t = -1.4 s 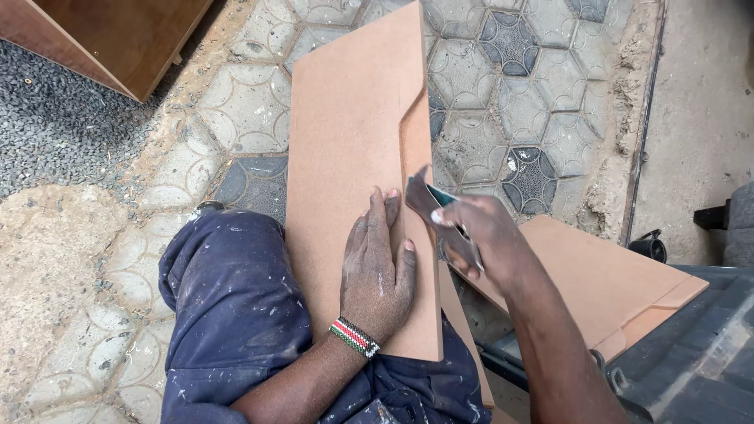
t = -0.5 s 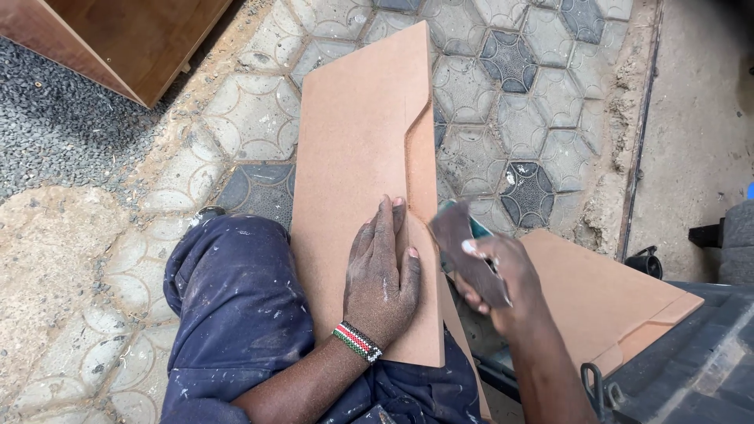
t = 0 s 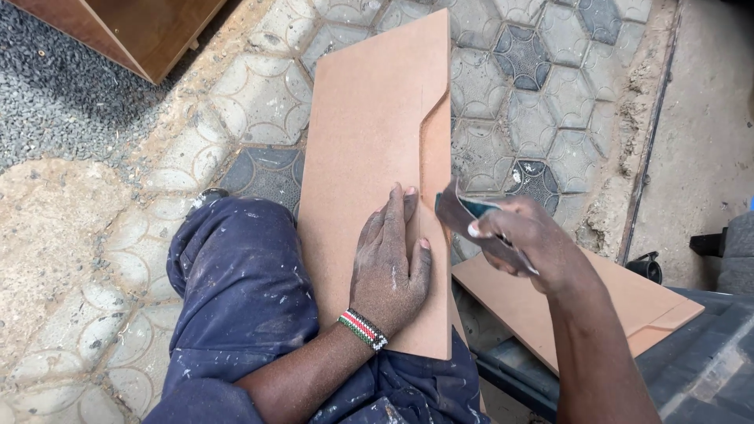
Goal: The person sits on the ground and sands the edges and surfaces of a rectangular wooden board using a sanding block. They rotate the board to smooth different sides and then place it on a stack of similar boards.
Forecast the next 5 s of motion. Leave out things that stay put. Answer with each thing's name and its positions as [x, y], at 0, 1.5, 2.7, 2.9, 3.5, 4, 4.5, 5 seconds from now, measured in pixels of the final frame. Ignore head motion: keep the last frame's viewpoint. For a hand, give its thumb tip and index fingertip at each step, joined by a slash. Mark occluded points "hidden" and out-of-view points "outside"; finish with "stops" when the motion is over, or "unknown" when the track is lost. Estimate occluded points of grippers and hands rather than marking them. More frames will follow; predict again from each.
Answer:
folded dark sandpaper: [477, 228] [474, 167] [491, 255] [464, 213] [461, 214] [479, 247] [488, 306] [474, 261]
left hand: [419, 243]/[397, 187] [418, 247]/[411, 198] [453, 272]/[424, 194] [451, 272]/[425, 195] [443, 260]/[420, 196] [433, 246]/[420, 200] [427, 246]/[425, 209] [420, 243]/[425, 207]
right hand: [477, 227]/[486, 249] [474, 188]/[465, 140] [456, 242]/[496, 244] [439, 202]/[474, 204] [432, 199]/[471, 195] [451, 222]/[476, 227] [477, 253]/[480, 284] [435, 215]/[458, 239]

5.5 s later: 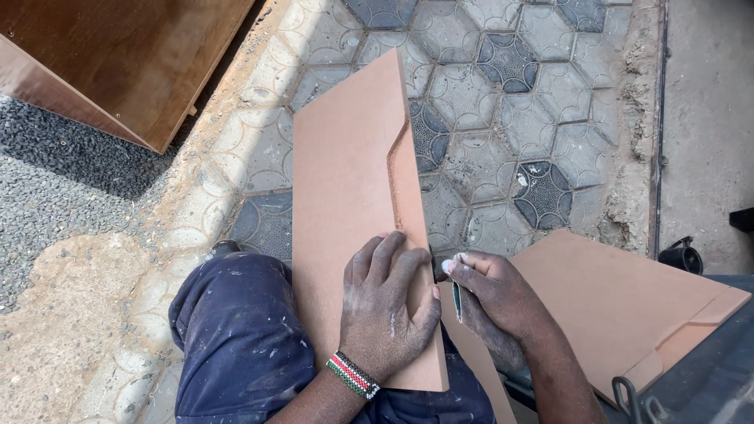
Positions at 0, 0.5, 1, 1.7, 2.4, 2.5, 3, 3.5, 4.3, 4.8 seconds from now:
tan MDF board with routed notch: [359, 219] [357, 221] [357, 222] [359, 225] [357, 230] [358, 229] [370, 230] [401, 238] [362, 275] [359, 279]
folded dark sandpaper: [483, 320] [481, 310] [475, 306] [440, 317] [435, 300] [441, 234] [448, 219] [481, 262] [512, 293] [470, 306]
left hand: [432, 293]/[425, 254] [429, 291]/[427, 278] [412, 274]/[409, 237] [399, 272]/[415, 244] [400, 266]/[411, 249] [392, 269]/[415, 248] [447, 285]/[426, 250] [465, 291]/[473, 254] [406, 345]/[433, 289] [412, 249]/[407, 246]
right hand: [453, 267]/[450, 285] [491, 248]/[462, 254] [483, 270]/[472, 258] [440, 332]/[425, 297] [442, 308]/[419, 277] [442, 241]/[428, 216] [418, 200]/[423, 205] [478, 224]/[484, 239] [529, 276]/[533, 244] [475, 329]/[452, 293]

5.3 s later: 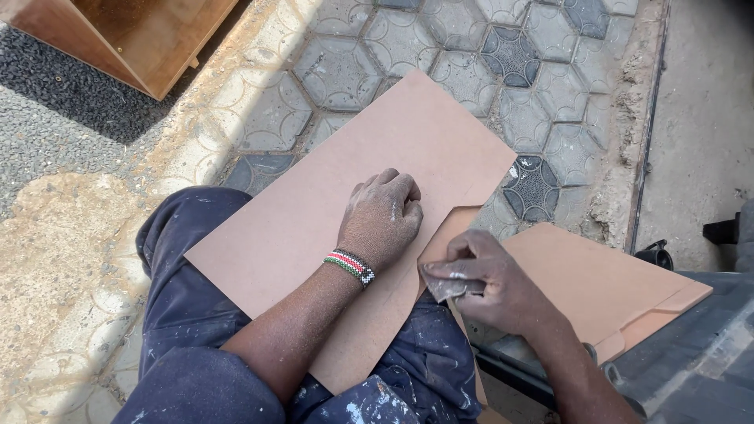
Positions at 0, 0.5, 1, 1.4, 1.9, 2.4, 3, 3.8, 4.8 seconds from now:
folded dark sandpaper: [445, 281] [466, 251] [449, 262] [447, 253] [467, 232] [473, 292] [463, 279] [445, 261] [479, 253]
right hand: [454, 297]/[430, 267] [464, 265]/[454, 238] [454, 275]/[448, 249] [453, 266]/[441, 246] [459, 248]/[456, 225] [459, 282]/[474, 290] [451, 256]/[465, 265] [431, 263]/[462, 265] [459, 230]/[478, 243]

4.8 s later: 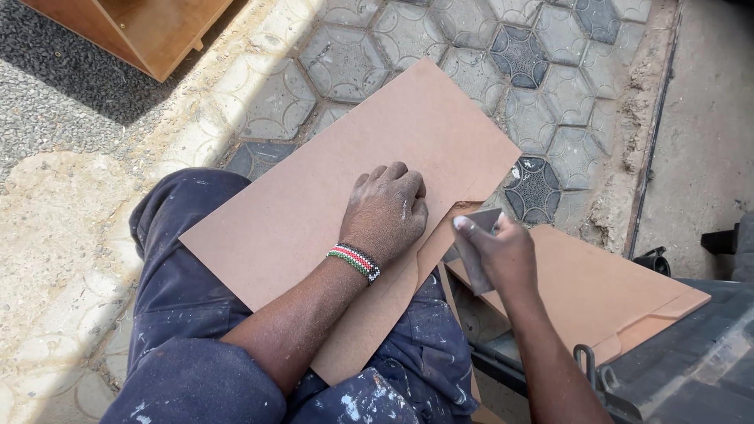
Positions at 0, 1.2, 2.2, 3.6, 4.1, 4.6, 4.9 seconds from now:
folded dark sandpaper: [477, 250] [502, 216] [476, 221] [478, 235] [485, 233] [464, 247] [473, 226]
right hand: [459, 225]/[477, 240] [490, 217]/[513, 232] [478, 224]/[468, 215] [476, 236]/[457, 230] [487, 236]/[466, 227] [462, 240]/[444, 238] [472, 224]/[455, 219]

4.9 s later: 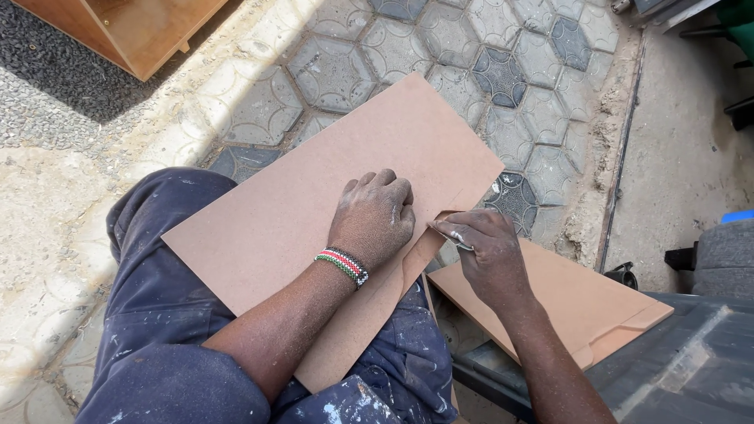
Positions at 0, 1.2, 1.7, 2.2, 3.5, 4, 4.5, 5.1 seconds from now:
folded dark sandpaper: [454, 237] [451, 283] [464, 262] [433, 289] [439, 273] [448, 261] [441, 297] [443, 289]
right hand: [453, 235]/[437, 230] [435, 257]/[455, 267] [456, 237]/[466, 242] [414, 268]/[427, 271] [419, 249]/[438, 260] [433, 237]/[446, 248] [425, 268]/[437, 280] [415, 271]/[444, 282]

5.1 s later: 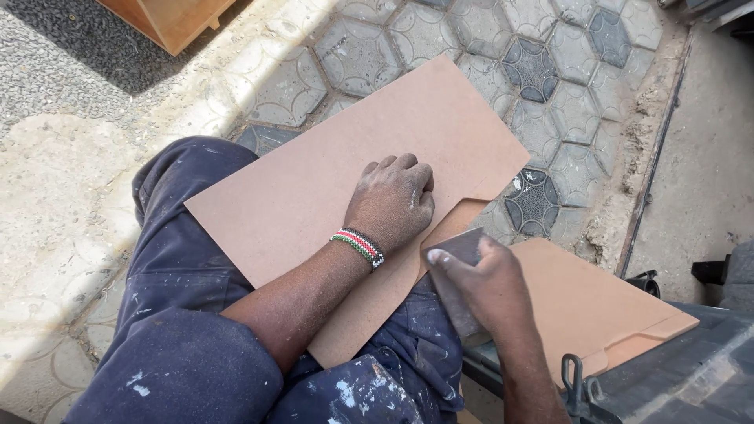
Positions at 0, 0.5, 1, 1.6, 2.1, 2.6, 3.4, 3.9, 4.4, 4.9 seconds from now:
tan MDF board with routed notch: [360, 200] [356, 198] [357, 201] [353, 198] [355, 195] [357, 191] [364, 192] [366, 196] [367, 199] [391, 166]
folded dark sandpaper: [457, 280] [513, 234] [463, 251] [469, 233] [455, 242] [438, 277] [439, 250] [510, 231] [463, 238] [496, 193]
left hand: [422, 197]/[417, 198] [420, 197]/[416, 198] [420, 197]/[416, 198] [416, 200]/[413, 202] [418, 194]/[413, 195] [420, 191]/[416, 194] [422, 191]/[419, 191] [422, 194]/[418, 192] [392, 163]/[385, 146] [377, 110]/[345, 88]
right hand: [430, 261]/[458, 273] [498, 210]/[525, 228] [454, 271]/[458, 225] [461, 251]/[461, 212] [452, 259]/[445, 221] [439, 296]/[420, 264] [438, 266]/[432, 230] [500, 241]/[507, 217] [479, 225]/[473, 220] [487, 192]/[496, 186]

